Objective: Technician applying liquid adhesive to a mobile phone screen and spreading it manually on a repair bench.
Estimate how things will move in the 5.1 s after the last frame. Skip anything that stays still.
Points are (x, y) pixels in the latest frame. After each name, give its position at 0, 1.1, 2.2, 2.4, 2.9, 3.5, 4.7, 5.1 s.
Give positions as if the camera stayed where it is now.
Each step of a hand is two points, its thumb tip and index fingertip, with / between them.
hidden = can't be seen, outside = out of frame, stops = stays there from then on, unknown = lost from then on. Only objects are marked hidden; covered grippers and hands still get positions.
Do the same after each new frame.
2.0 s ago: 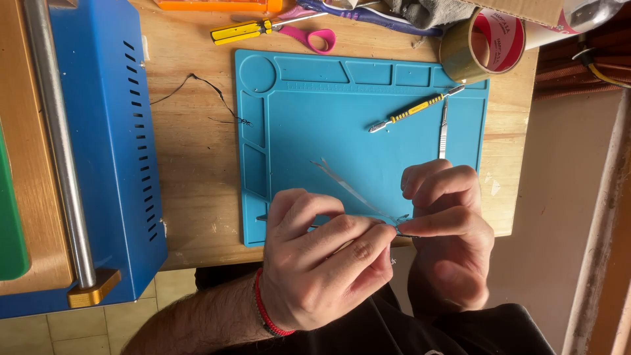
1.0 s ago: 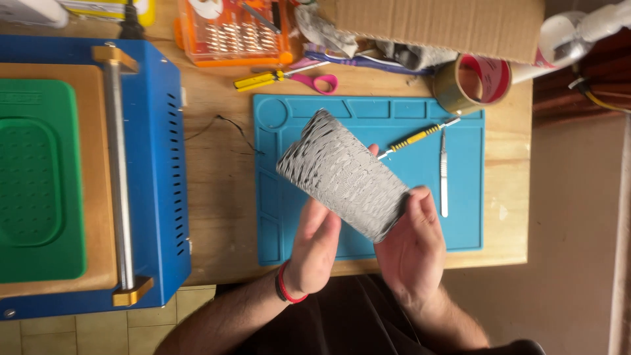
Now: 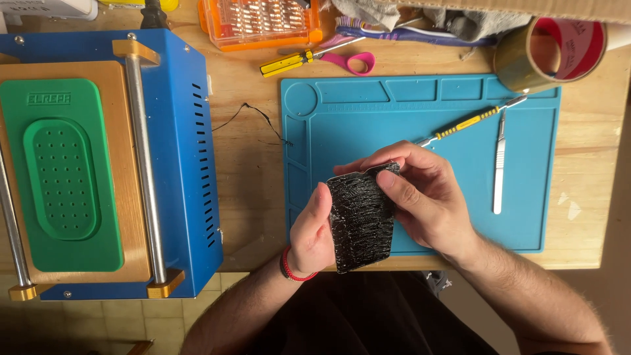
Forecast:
black phone screen with glue residue: (362, 218) (353, 219) (361, 215) (370, 230) (371, 230) (358, 236) (355, 233) (329, 185)
left hand: (326, 181)/(390, 168) (313, 183)/(361, 173) (316, 182)/(396, 164) (344, 179)/(413, 199) (350, 182)/(409, 201) (346, 191)/(399, 201) (353, 190)/(398, 207) (282, 196)/(302, 126)
right hand: (381, 177)/(366, 170) (389, 174)/(355, 161) (413, 145)/(373, 139) (414, 154)/(385, 157) (361, 187)/(358, 193) (368, 192)/(360, 176) (379, 174)/(349, 180) (365, 266)/(408, 156)

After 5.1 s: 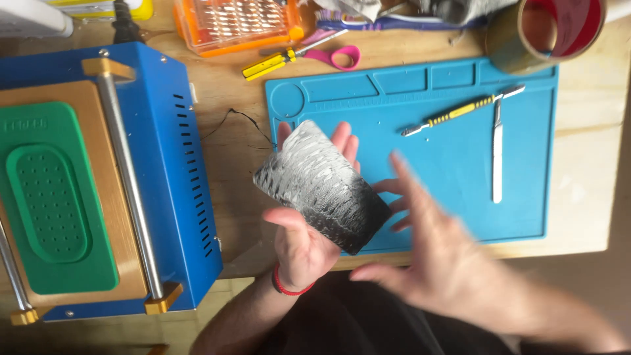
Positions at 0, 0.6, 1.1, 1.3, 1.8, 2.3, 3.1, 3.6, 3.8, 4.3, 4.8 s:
black phone screen with glue residue: (321, 187) (399, 202) stops
small clear bottle with green and orange label: hidden hidden outside outside (343, 42) (410, 343) (436, 299) (406, 299) (394, 300) (484, 235) (429, 220)
red bottle cap: hidden hidden outside outside (440, 34) (421, 327) (425, 312) outside outside (292, 244) (293, 236)
left hand: (270, 208)/(288, 129) (354, 243)/(346, 196) (377, 260)/(360, 202) (366, 269)/(349, 214) (334, 254)/(327, 234) (417, 343)/(455, 312) outside/(453, 286) outside/(437, 353) outside/(406, 337) (314, 257)/(307, 221) (312, 248)/(309, 214)
right hand: (362, 270)/(401, 154) (446, 241)/(428, 177) outside outside (387, 58)/(424, 22) (418, 352)/(400, 315) (390, 298)/(399, 277) (385, 329)/(374, 284) (393, 311)/(387, 287) (476, 258)/(518, 211) (426, 248)/(454, 199)

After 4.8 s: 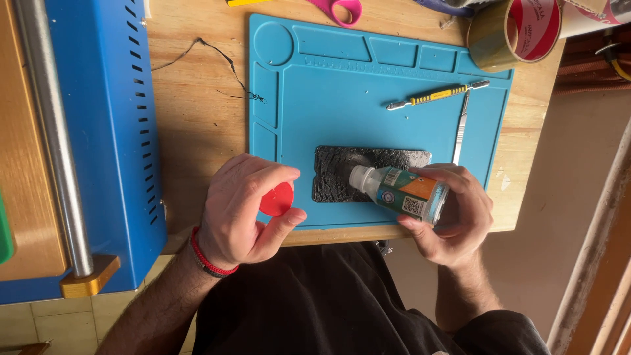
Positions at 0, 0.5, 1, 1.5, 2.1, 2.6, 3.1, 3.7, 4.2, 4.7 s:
small clear bottle with green and orange label: (404, 193) (458, 201) (392, 194) (458, 204) (432, 193) (394, 175) (461, 195) (450, 212) (411, 236) (370, 239)
red bottle cap: (276, 198) (279, 197) (279, 194) (280, 194) (281, 195) (281, 193) (283, 193) (281, 195) (381, 239) (347, 217)
left hand: (300, 212)/(295, 175) (305, 210)/(299, 173) (304, 207)/(298, 173) (304, 208)/(299, 175) (305, 208)/(302, 175) (305, 205)/(301, 176) (307, 207)/(302, 174) (304, 212)/(300, 173) (407, 268)/(402, 216) (355, 205)/(391, 194)
right hand: (401, 220)/(428, 175) (455, 222)/(482, 190) (389, 219)/(416, 178) (455, 223)/(487, 194) (429, 215)/(460, 180) (390, 203)/(420, 160) (456, 212)/(483, 183) (450, 229)/(473, 197) (425, 265)/(410, 208) (400, 242)/(345, 226)

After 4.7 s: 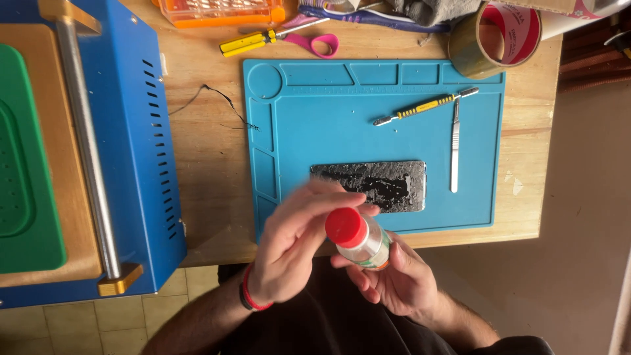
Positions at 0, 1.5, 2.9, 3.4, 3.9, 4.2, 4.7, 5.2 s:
left hand: (329, 211)/(357, 200) outside (323, 213)/(303, 149) (346, 226)/(315, 161) (348, 225)/(317, 162) stops
right hand: (394, 248)/(346, 236) (474, 224)/(430, 189) (327, 256)/(332, 189) (334, 260)/(337, 193) (350, 225)/(390, 152) (379, 203)/(421, 145) (380, 238)/(405, 176) (373, 252)/(395, 192)

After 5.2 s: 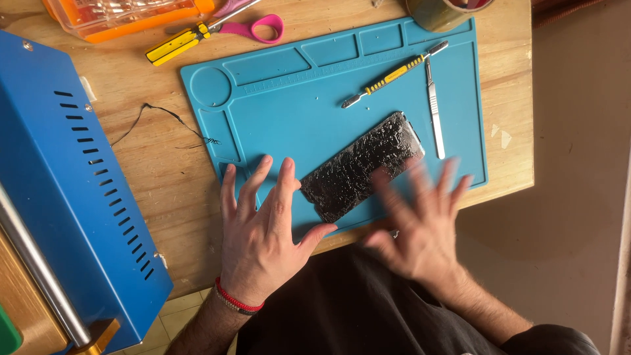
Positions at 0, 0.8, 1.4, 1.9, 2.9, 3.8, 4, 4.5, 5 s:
left hand: (340, 222)/(288, 163) (341, 222)/(288, 163) (339, 222)/(288, 163) (340, 221)/(288, 161) (340, 221)/(289, 160) (334, 221)/(287, 160) (331, 218)/(288, 160) (331, 220)/(289, 160) (348, 216)/(314, 165)
right hand: (367, 244)/(379, 175) (376, 250)/(376, 194) (366, 248)/(360, 188) (372, 227)/(368, 169) (350, 220)/(350, 151) (315, 259)/(300, 190) (321, 266)/(307, 197) (334, 269)/(320, 199) (333, 249)/(328, 178)

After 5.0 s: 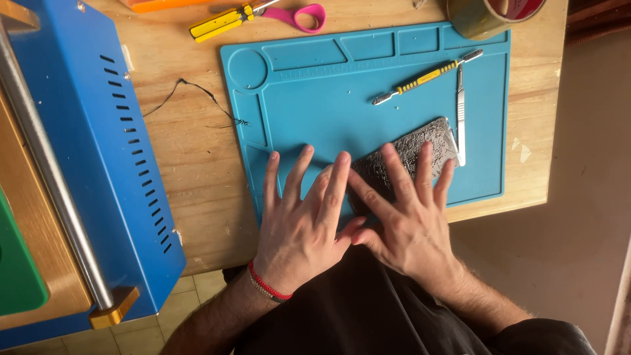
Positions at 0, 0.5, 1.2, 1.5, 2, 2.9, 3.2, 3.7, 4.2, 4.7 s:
right hand: (352, 243)/(351, 173) (385, 237)/(382, 171) (432, 222)/(446, 160) (451, 211)/(445, 165) (444, 197)/(444, 148) (394, 217)/(399, 146) (416, 205)/(431, 135) (391, 247)/(394, 188) (394, 256)/(396, 194) (382, 268)/(378, 205)

